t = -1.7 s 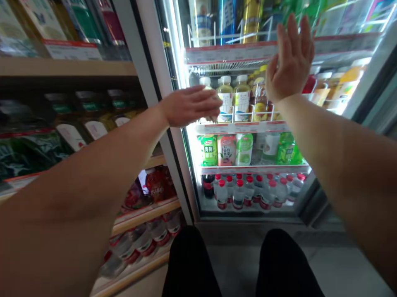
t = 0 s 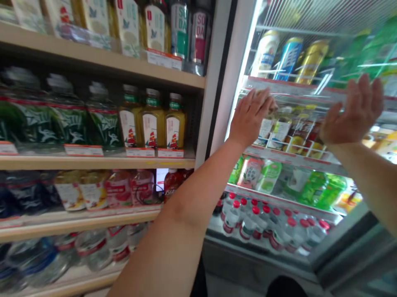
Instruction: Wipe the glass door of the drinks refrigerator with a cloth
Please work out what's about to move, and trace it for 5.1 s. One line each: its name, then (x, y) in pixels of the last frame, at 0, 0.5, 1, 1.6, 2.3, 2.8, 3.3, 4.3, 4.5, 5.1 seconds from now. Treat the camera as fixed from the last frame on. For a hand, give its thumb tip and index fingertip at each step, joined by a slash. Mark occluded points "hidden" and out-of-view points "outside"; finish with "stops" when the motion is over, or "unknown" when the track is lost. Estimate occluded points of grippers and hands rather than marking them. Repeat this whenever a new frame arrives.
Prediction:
crumpled beige patterned cloth: (267, 102) (283, 106) (310, 93) (349, 69) (304, 99) (280, 127) (271, 156) (264, 140) (265, 97) (259, 158)
left hand: (258, 119)/(272, 105) (275, 121)/(290, 110) (300, 110)/(317, 98) (331, 80)/(356, 63) (291, 113)/(310, 107) (269, 133)/(284, 133) (260, 149)/(273, 155) (252, 140)/(266, 145) (255, 117)/(273, 111) (249, 150)/(264, 158)
right hand: (328, 112)/(350, 80) (328, 111)/(347, 80) (335, 105)/(344, 81) (334, 107)/(340, 82) stops

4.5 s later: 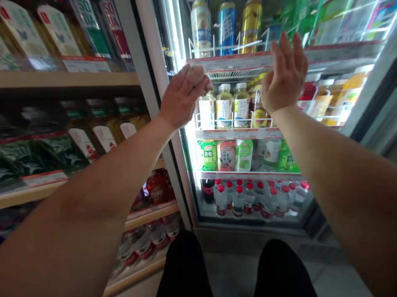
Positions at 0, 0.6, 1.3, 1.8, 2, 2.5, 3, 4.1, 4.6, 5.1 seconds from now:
crumpled beige patterned cloth: (200, 80) (218, 143) (200, 86) (223, 107) (222, 89) (241, 77) (223, 74) (251, 58) (240, 78) (239, 78)
left hand: (199, 103)/(214, 92) (206, 138)/(222, 142) (199, 108)/(214, 96) (214, 117)/(229, 112) (217, 103)/(232, 96) (231, 90)/(247, 67) (224, 93)/(224, 56) (216, 87)/(222, 58) stops
right hand: (269, 75)/(271, 43) (268, 75)/(270, 43) (269, 75)/(271, 42) (268, 76)/(270, 42) (268, 76)/(270, 43) (270, 70)/(274, 40) (215, 98)/(207, 72) (243, 64)/(236, 62) (233, 90)/(226, 87) (224, 90)/(215, 82)

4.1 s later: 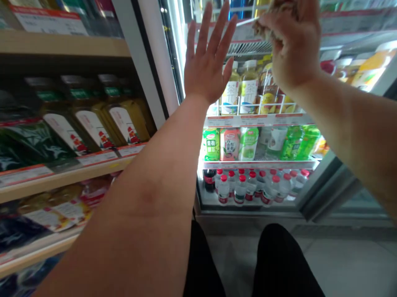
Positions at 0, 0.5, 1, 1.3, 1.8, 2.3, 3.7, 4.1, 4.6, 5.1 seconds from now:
crumpled beige patterned cloth: (278, 18) (260, 47) (259, 47) (263, 22) (268, 41) (259, 43) (302, 45) (346, 46) (341, 70) outside
left hand: (228, 60)/(238, 19) (225, 62)/(237, 19) (228, 61)/(237, 18) (224, 63)/(238, 18) (225, 66)/(238, 18) (226, 66)/(238, 16) (225, 63)/(243, 13) (226, 69)/(236, 17) (229, 66)/(239, 16) (227, 65)/(237, 16)
right hand: (267, 26)/(255, 25) (250, 64)/(240, 61) (238, 64)/(227, 54) (252, 33)/(245, 25) (261, 46)/(246, 44) (249, 59)/(240, 63) (285, 77)/(276, 57) (322, 68)/(323, 40) (334, 90)/(325, 68) (366, 17)/outside

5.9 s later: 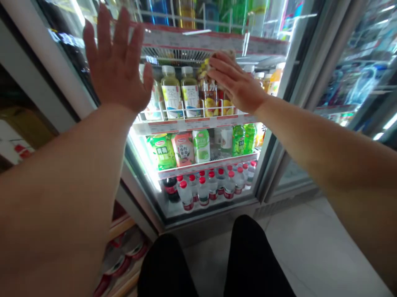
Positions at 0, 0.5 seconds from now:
right hand: (219, 85)/(201, 76) (216, 79)/(203, 68)

